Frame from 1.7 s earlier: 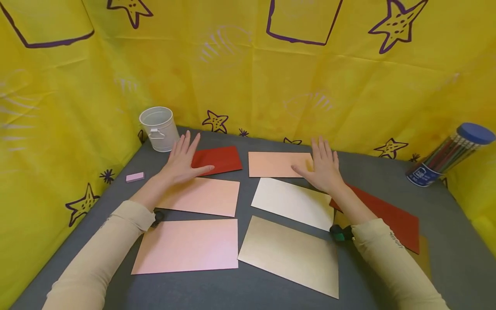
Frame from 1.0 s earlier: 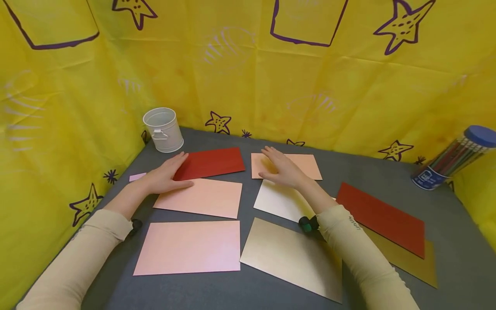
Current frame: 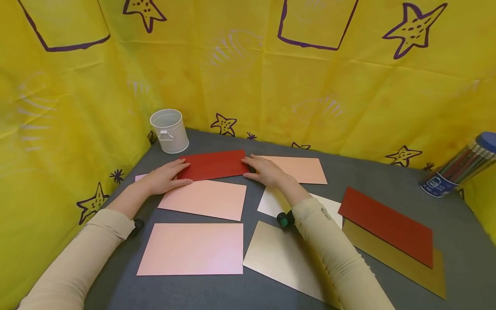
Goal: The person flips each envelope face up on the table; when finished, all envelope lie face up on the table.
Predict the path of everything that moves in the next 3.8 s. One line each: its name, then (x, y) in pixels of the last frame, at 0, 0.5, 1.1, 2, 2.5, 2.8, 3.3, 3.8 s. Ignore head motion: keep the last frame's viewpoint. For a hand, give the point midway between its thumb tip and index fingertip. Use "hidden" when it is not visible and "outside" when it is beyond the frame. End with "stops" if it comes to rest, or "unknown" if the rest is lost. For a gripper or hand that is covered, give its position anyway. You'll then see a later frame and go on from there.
red envelope: (214, 165) (213, 166) (215, 157) (213, 156) (218, 148) (219, 151) stops
left hand: (186, 173) (186, 173) (180, 159) (180, 161) (182, 153) stops
right hand: (239, 168) (240, 168) (243, 157) (242, 162) (245, 159) (246, 161) stops

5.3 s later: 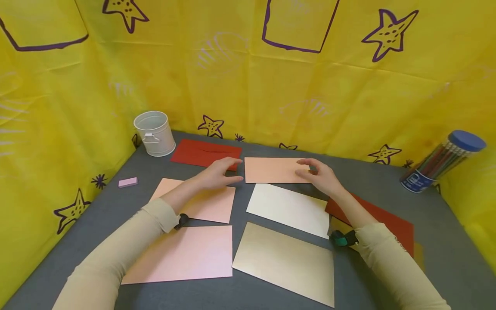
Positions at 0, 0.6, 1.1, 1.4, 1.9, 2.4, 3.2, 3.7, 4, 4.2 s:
left hand: (239, 171) (247, 176) (247, 176) (248, 176) (248, 174) (248, 163) (243, 166) stops
right hand: (295, 167) (302, 176) (301, 176) (301, 177) (303, 178) (308, 172) (308, 177) stops

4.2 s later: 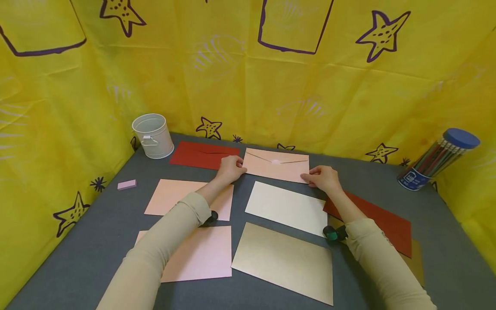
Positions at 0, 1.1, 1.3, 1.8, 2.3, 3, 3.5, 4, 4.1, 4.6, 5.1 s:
dark red envelope: (369, 215) (369, 215) (369, 215) (369, 215) (369, 213) (369, 212) (370, 212) (374, 208) (374, 207) (376, 202) (375, 197)
left hand: (242, 165) (269, 179) (290, 192) (326, 208) (334, 206) (334, 207) (334, 205) (336, 196) (337, 194) (336, 184) (326, 190)
right hand: (304, 176) (328, 176) (343, 186) (384, 222) (393, 231) (392, 231) (394, 234) (407, 227) (408, 225) (410, 218) (400, 221)

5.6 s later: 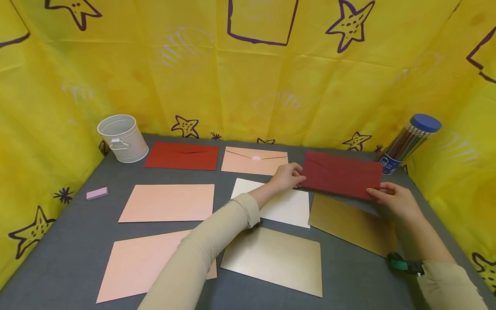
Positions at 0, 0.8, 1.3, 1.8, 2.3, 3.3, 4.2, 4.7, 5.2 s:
dark red envelope: (341, 176) (331, 171) (330, 169) stops
left hand: (302, 176) (299, 173) (301, 175) (300, 179) (266, 178) (146, 205) (136, 208) (135, 208) (129, 198)
right hand: (371, 190) (364, 178) (362, 175) (355, 174) (313, 167) (213, 197) unknown

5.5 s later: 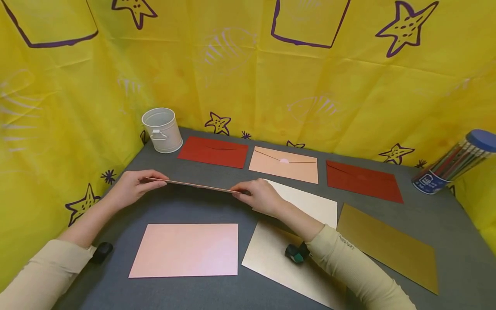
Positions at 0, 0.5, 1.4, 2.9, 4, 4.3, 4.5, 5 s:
left hand: (160, 184) (159, 183) (156, 180) (173, 181) (258, 204) (260, 204) (262, 203) (264, 204)
right hand: (228, 195) (231, 193) (226, 201) (245, 199) (316, 218) (320, 222) stops

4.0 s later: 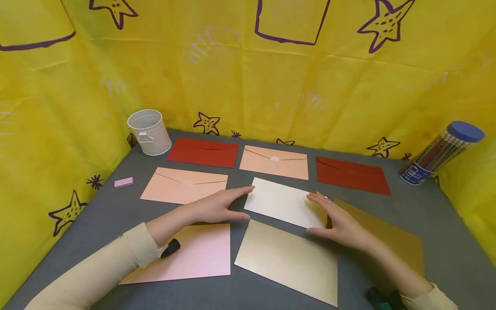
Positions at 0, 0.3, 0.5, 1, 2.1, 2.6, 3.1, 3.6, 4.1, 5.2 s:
white envelope: (286, 203) (286, 203) (286, 203) (287, 203) (287, 195) (276, 193) (273, 195) stops
left hand: (248, 203) (250, 202) (252, 201) (255, 203) (247, 187) (238, 180) (235, 184) (234, 187) (234, 187) (273, 197)
right hand: (305, 215) (310, 218) (311, 218) (312, 218) (313, 210) (305, 202) (307, 206) (305, 209) (305, 209) (332, 202)

